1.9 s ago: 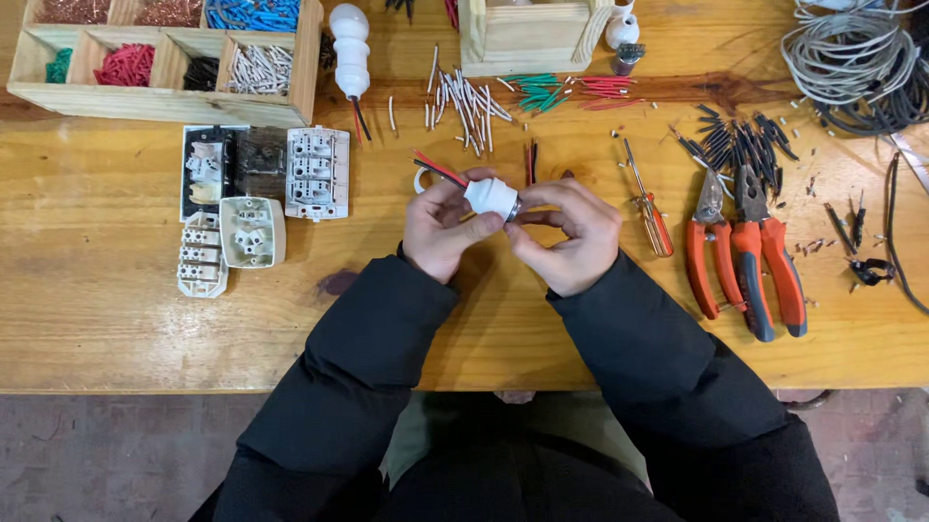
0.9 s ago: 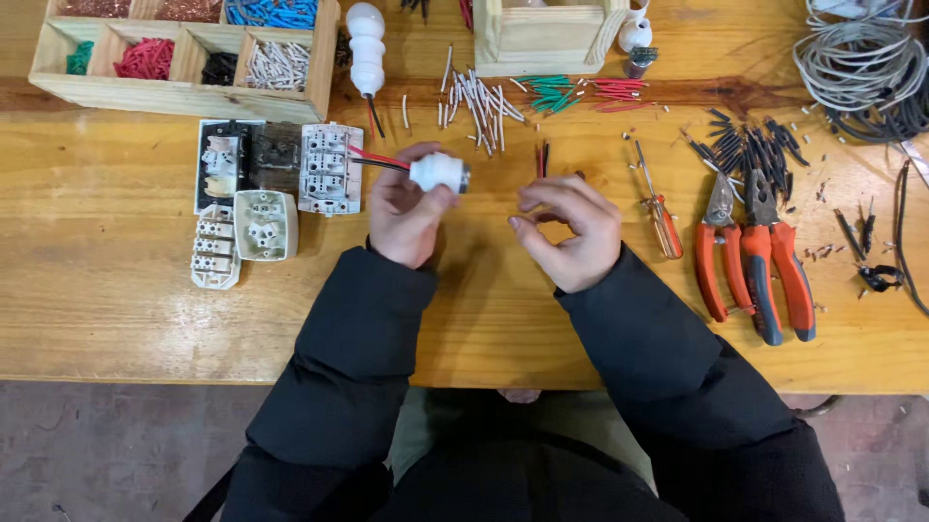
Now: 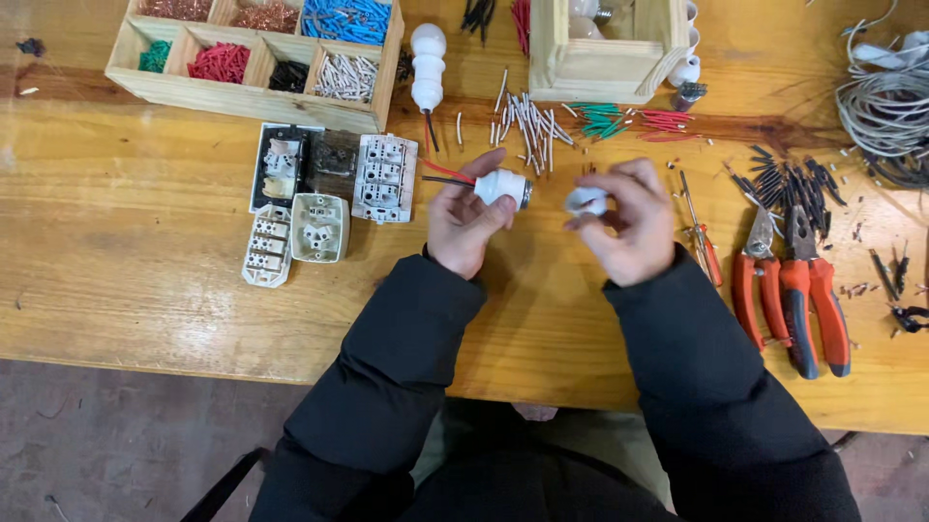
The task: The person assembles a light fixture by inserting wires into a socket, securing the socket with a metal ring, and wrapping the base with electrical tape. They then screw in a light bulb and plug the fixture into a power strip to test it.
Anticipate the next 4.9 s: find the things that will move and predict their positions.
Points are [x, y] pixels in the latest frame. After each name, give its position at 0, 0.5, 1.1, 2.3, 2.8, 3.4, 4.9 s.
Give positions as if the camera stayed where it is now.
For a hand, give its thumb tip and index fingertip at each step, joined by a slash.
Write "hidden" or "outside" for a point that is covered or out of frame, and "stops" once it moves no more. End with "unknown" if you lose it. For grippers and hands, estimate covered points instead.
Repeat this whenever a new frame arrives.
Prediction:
white lamp socket with red and black wires: [502, 188] [571, 191] [578, 196] [581, 201] [578, 200] [583, 202] [587, 205]
white plastic socket collar: [585, 202] [635, 203] [623, 204] [618, 212] [620, 208] [620, 214] [630, 213]
left hand: [513, 200]/[501, 158] [564, 180]/[568, 196] [577, 194]/[588, 173] [591, 203]/[584, 209] [588, 211]/[588, 188] [591, 214]/[593, 183] [594, 222]/[585, 187]
right hand: [580, 214]/[582, 178] [619, 222]/[647, 184] [605, 220]/[634, 193] [626, 218]/[614, 215] [605, 228]/[621, 190] [616, 224]/[616, 197] [618, 221]/[631, 201]

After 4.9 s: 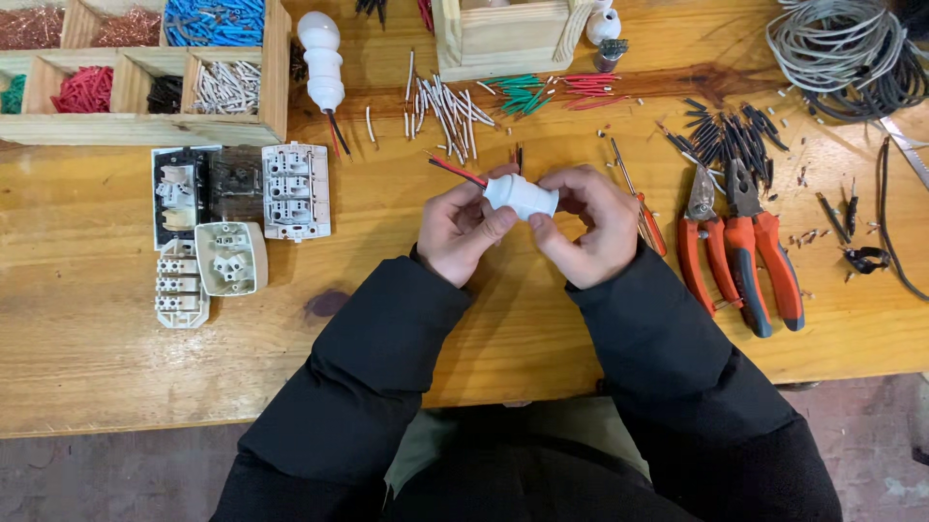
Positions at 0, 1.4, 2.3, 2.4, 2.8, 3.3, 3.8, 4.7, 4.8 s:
white lamp socket with red and black wires: [508, 193] [500, 195] [450, 176] [445, 172] [440, 163] [430, 166] [432, 165] [463, 181] [463, 180]
white plastic socket collar: [540, 203] [529, 210] [477, 188] [476, 179] [469, 158] [459, 158] [460, 157] [485, 186] [486, 185]
white light bulb: outside outside outside outside outside hidden hidden [572, 195] [562, 194]
left hand: [516, 211]/[505, 173] [512, 208]/[499, 200] [454, 157]/[468, 186] [470, 160]/[467, 176] [467, 153]/[456, 158] [431, 164]/[457, 188] [428, 159]/[462, 193] [429, 165]/[471, 191] [437, 167]/[473, 191]
right hand: [535, 211]/[545, 187] [508, 223]/[539, 191] [504, 217]/[504, 212] [505, 218]/[504, 213] [518, 146]/[520, 131] outside [490, 11]/outside [573, 230]/[581, 166] [559, 225]/[573, 168]

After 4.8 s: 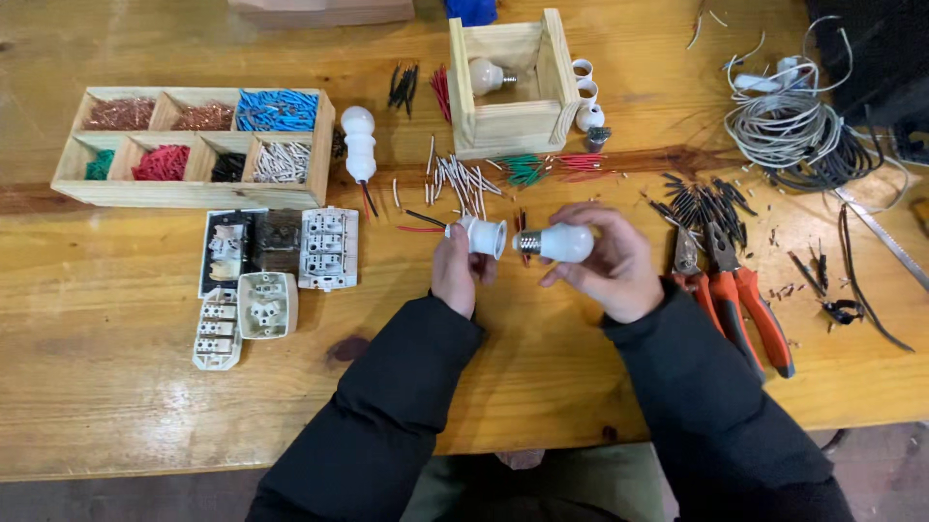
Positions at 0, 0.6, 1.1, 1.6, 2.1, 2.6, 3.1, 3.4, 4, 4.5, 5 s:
white lamp socket with red and black wires: [475, 235] [477, 237] [481, 239] [485, 246] [482, 246] [488, 248] [484, 244] [487, 242] [479, 243] [478, 243] [488, 252]
white plastic socket collar: [495, 239] [503, 240] [508, 244] [509, 253] [509, 254] [515, 256] [513, 246] [515, 244] [507, 255] [506, 248] [514, 256]
white light bulb: [560, 242] [555, 245] [547, 249] [547, 257] [544, 261] [547, 263] [547, 248] [550, 250] [539, 264] [544, 255] [550, 260]
left hand: [453, 223]/[483, 245] [472, 230]/[493, 235] [483, 237]/[499, 229] [490, 243]/[506, 239] [485, 247]/[496, 235] [495, 247]/[506, 241] [504, 253]/[502, 233] [507, 248]/[507, 232] [499, 245]/[495, 247] [502, 240]/[492, 252] [510, 253]/[501, 245]
right hand: [559, 269]/[569, 223] [550, 268]/[565, 225] [537, 276]/[552, 231] [568, 257]/[555, 230] [540, 276]/[540, 243] [557, 252]/[544, 234] [544, 272]/[553, 222] [573, 245]/[556, 220] [541, 279]/[542, 260] [538, 265]/[546, 235] [549, 267]/[553, 233]

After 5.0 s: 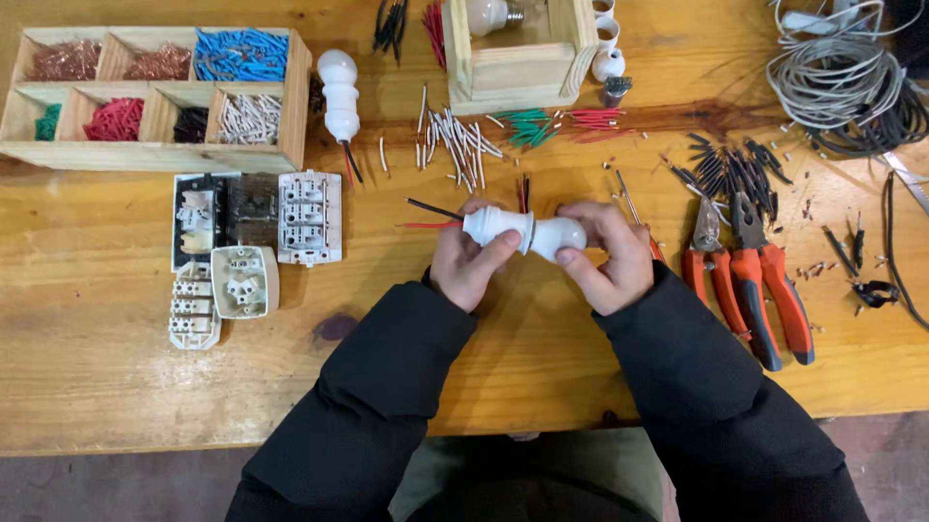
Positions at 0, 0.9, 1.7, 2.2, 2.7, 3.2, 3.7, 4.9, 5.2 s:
left hand: [512, 229]/[503, 217] [516, 236]/[505, 215] [512, 232]/[508, 209] [520, 249]/[514, 203] [505, 221]/[501, 199] [508, 222]/[501, 198] [526, 239]/[512, 202] [526, 235]/[513, 190] [513, 230]/[501, 184]
right hand: [556, 248]/[562, 208] [573, 237]/[557, 203] [549, 259]/[557, 211] [582, 246]/[554, 207] [537, 266]/[546, 224] [529, 259]/[540, 212] [525, 263]/[538, 219] [531, 252]/[532, 229] [521, 269]/[545, 206]

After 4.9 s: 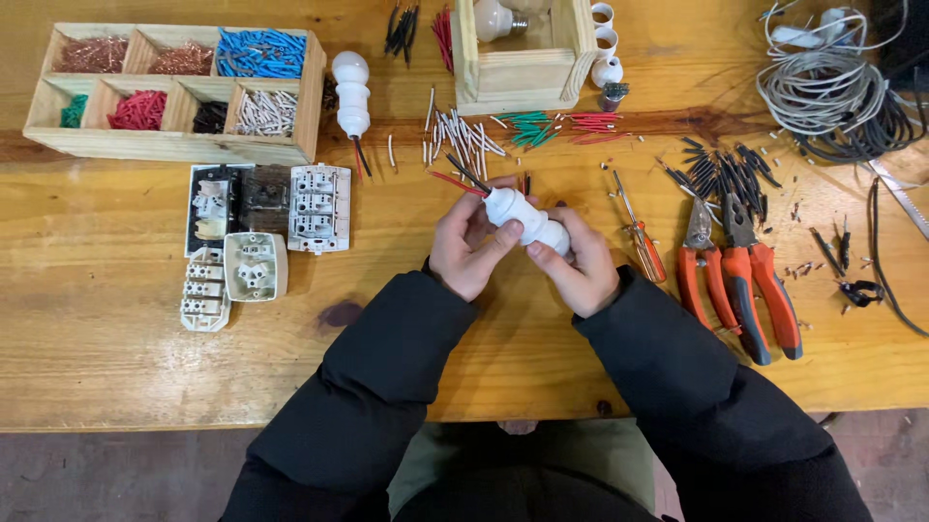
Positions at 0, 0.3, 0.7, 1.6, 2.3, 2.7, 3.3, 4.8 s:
white lamp socket with red and black wires: [508, 209] [503, 203] [514, 200] [734, 131] outside outside outside outside
white plastic socket collar: [530, 223] [525, 218] [541, 213] [757, 156] outside outside outside outside
white light bulb: [550, 238] [551, 236] [570, 227] [788, 191] outside outside outside outside
left hand: [530, 223]/[518, 182] [518, 219]/[507, 176] [519, 217]/[511, 168] [747, 131]/[714, 138] outside outside outside outside
right hand: [534, 244]/[535, 222] [524, 259]/[548, 200] [539, 240]/[560, 194] [721, 197]/[788, 141] outside outside outside outside

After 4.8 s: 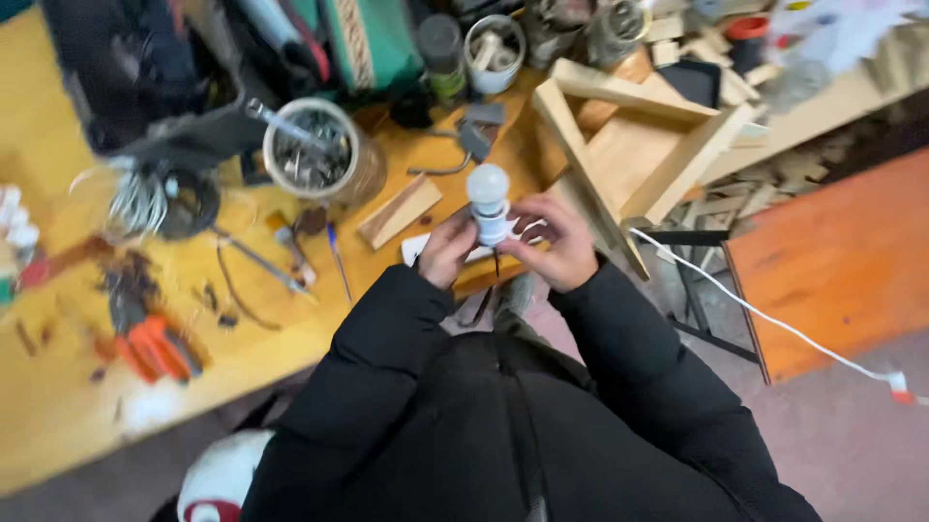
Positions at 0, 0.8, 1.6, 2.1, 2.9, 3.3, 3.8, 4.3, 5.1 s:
white lamp socket with red and black wires: [493, 231] [467, 222] [450, 208] [481, 195] [495, 191] [498, 190] [503, 195] stops
white plastic socket collar: [491, 213] [466, 207] [449, 195] [477, 181] [491, 179] [493, 180] [499, 183] stops
white light bulb: [488, 187] [461, 185] [447, 171] [469, 160] [484, 158] [485, 160] [494, 164] [495, 170] [496, 171]
left hand: [477, 221]/[491, 202] [471, 228]/[469, 201] [461, 210]/[449, 187] [493, 203]/[467, 181] [511, 192]/[485, 172] [513, 193]/[491, 173] [512, 196]/[489, 176] [512, 203]/[494, 186] [513, 206]/[495, 189]
right hand: [499, 243]/[513, 203] [455, 188]/[448, 156] [430, 182]/[443, 139] [490, 231]/[492, 197] [517, 219]/[515, 207] [510, 221]/[506, 211] [512, 223]/[507, 214] stops

